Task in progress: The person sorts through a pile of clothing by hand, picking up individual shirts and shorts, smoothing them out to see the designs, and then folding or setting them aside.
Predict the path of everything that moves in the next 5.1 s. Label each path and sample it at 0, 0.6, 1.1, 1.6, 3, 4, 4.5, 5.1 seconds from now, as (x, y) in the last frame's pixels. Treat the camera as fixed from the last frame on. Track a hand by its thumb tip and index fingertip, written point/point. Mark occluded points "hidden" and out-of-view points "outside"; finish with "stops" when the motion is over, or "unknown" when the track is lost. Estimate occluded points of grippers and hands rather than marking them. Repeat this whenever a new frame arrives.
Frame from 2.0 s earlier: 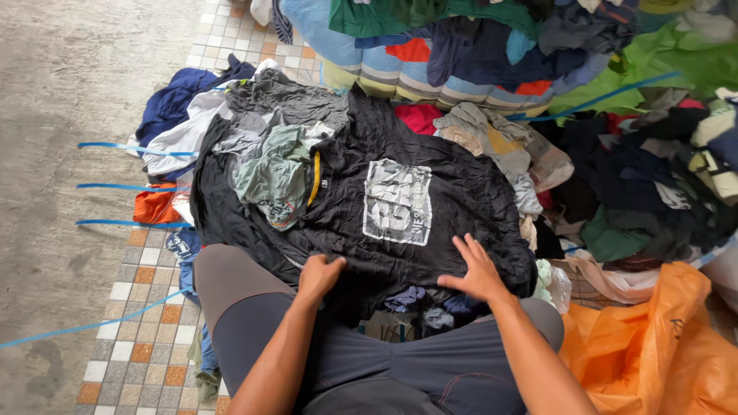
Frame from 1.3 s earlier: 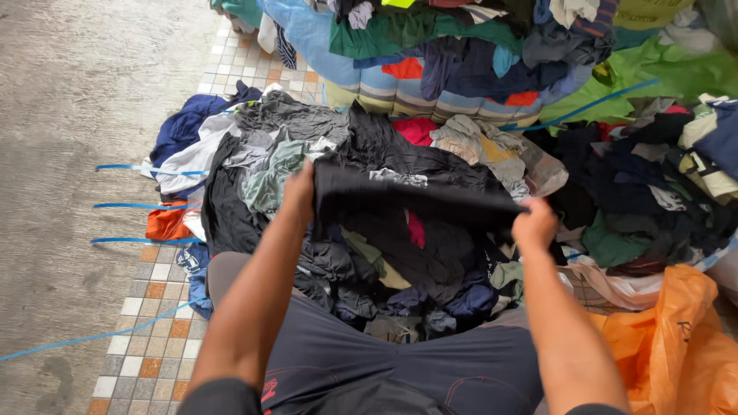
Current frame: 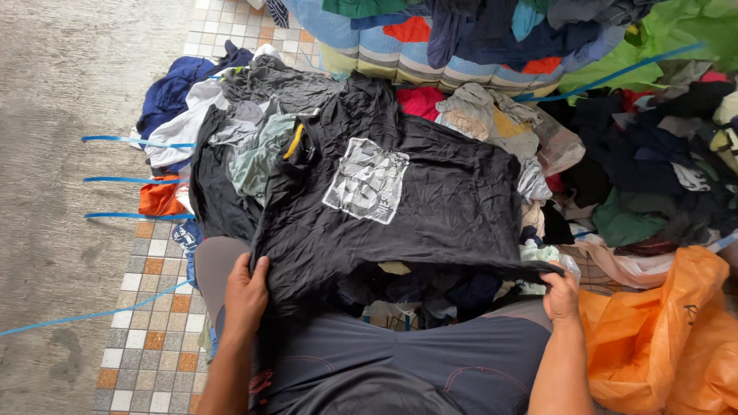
black T-shirt with white square print: (390, 198) (396, 197) (398, 189) (389, 234) (389, 232) (387, 230) (388, 229) (393, 229)
left hand: (262, 260)/(266, 267) (279, 181)/(286, 172) (307, 207)/(319, 190) (313, 275)/(313, 259) (393, 255)/(395, 222) (395, 253)/(396, 222) (397, 254)/(390, 213) (398, 252)/(397, 221)
right hand: (541, 276)/(544, 265) (538, 251)/(538, 246) (465, 270)/(470, 248) (487, 294)/(479, 287) (387, 204)/(390, 196) (375, 199)/(378, 202) (390, 191)/(394, 191) (401, 199)/(407, 202)

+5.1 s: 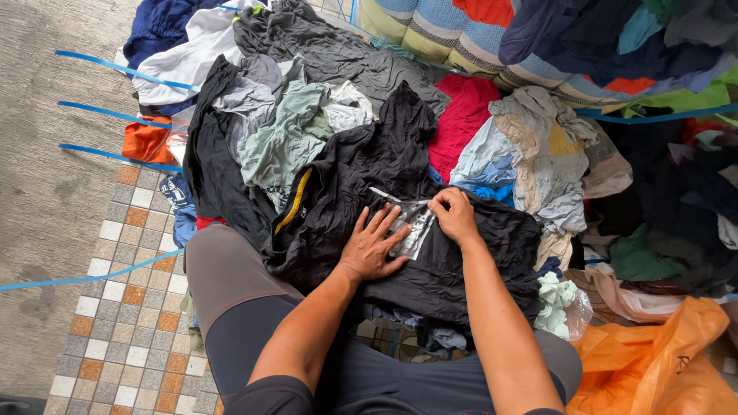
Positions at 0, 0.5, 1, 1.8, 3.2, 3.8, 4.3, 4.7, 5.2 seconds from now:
black T-shirt with white square print: (409, 236) (409, 238) (413, 231) (411, 235) (412, 249) (414, 258) (409, 256) (416, 257) (472, 287)
left hand: (411, 264)/(416, 231) (408, 267)/(423, 237) (409, 252)/(406, 211) (367, 148)/(355, 118) (323, 250)/(312, 237) (352, 229)/(341, 226) (307, 225)/(275, 211) (322, 254)/(299, 249) (440, 319)/(436, 300)
right hand: (424, 203)/(429, 207) (421, 213)/(427, 211) (431, 212)/(441, 199) (513, 217)/(514, 200) (515, 302)/(510, 297) (376, 218)/(391, 210) (383, 254)/(401, 241) (328, 292)/(357, 245) (424, 270)/(452, 259)

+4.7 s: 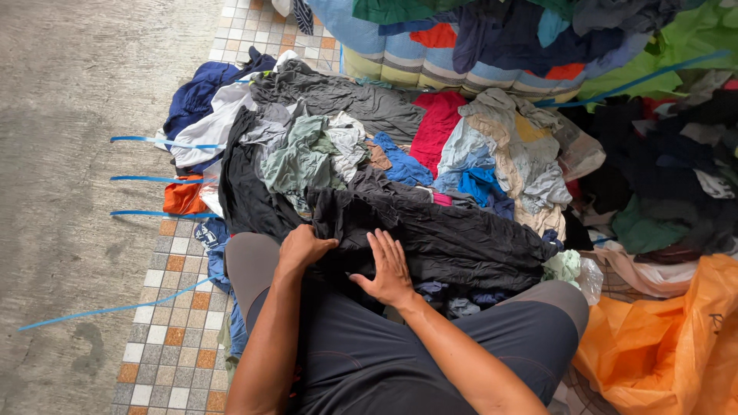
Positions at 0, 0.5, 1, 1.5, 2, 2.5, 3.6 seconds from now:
black T-shirt with white square print: (421, 240) (471, 251) (471, 248) (464, 242) (440, 235) (430, 246) (463, 229)
left hand: (339, 248)/(319, 250) (446, 273)/(441, 261) (439, 259)/(415, 248) (423, 248)/(422, 242) (423, 274)/(423, 254) (413, 244)/(391, 234) (446, 249)/(448, 241)
right hand: (349, 282)/(368, 236) (430, 248)/(454, 238) (477, 259)/(471, 265) (450, 266)/(451, 270) (396, 234)/(402, 231) (462, 250)/(465, 254) (467, 249)/(463, 249)

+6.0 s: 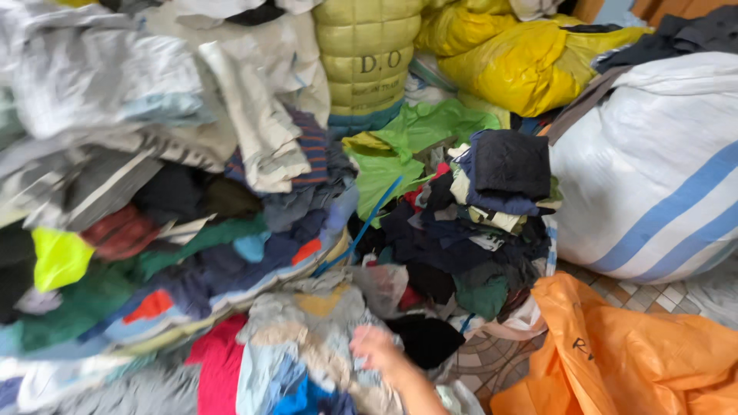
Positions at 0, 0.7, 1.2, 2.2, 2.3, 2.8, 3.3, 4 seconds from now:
left hand: (353, 400)/(352, 386) outside outside outside outside outside outside outside
right hand: (353, 348)/(351, 333) outside outside outside outside outside outside outside

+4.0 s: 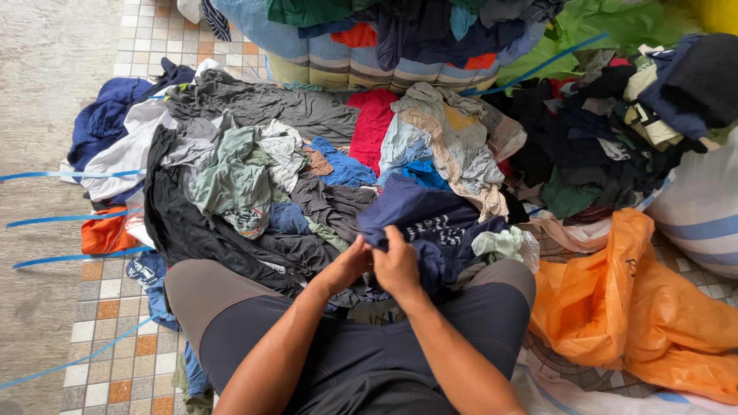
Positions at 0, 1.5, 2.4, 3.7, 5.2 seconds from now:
navy T-shirt with red and white print: (424, 225) (378, 234) (373, 225) (355, 209) (335, 206)
left hand: (366, 236)/(398, 255) (330, 256)/(323, 248) (338, 248)/(342, 235) (363, 221)/(331, 225) (347, 220)/(340, 222)
right hand: (375, 251)/(378, 236) (313, 323)/(299, 300) (437, 253)/(428, 241) (367, 226)/(362, 240) (442, 204)/(437, 206)

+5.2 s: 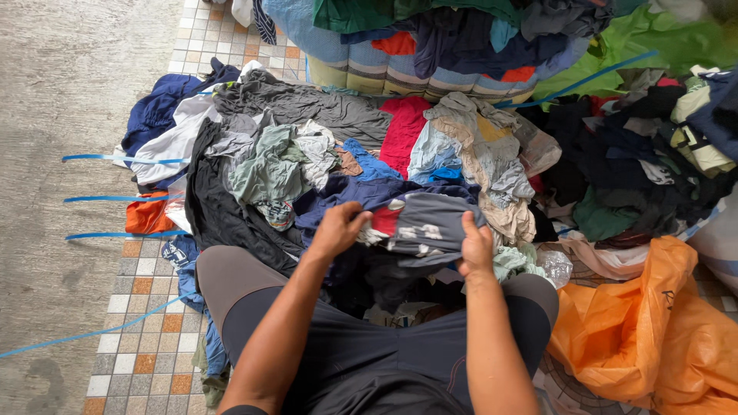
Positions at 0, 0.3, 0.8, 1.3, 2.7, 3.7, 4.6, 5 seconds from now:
navy T-shirt with red and white print: (363, 205) (360, 208) (353, 209) (362, 212) (374, 200) (379, 199) (371, 200) (371, 196)
slate gray shirt with white lettering: (436, 231) (440, 236) (500, 239) (471, 243) stops
left hand: (373, 220)/(367, 222) (336, 203)/(331, 204) (293, 207)/(285, 220) (310, 256)/(278, 249) (357, 238)/(319, 195) (354, 254)/(373, 220) (376, 260)/(387, 240) (374, 256)/(383, 244)
right hand: (469, 213)/(464, 215) (500, 207)/(498, 211) (610, 244)/(608, 257) (469, 214)/(484, 208) (399, 209)/(410, 186) (429, 159)/(436, 160) (370, 153)/(375, 158) (374, 149)/(374, 152)

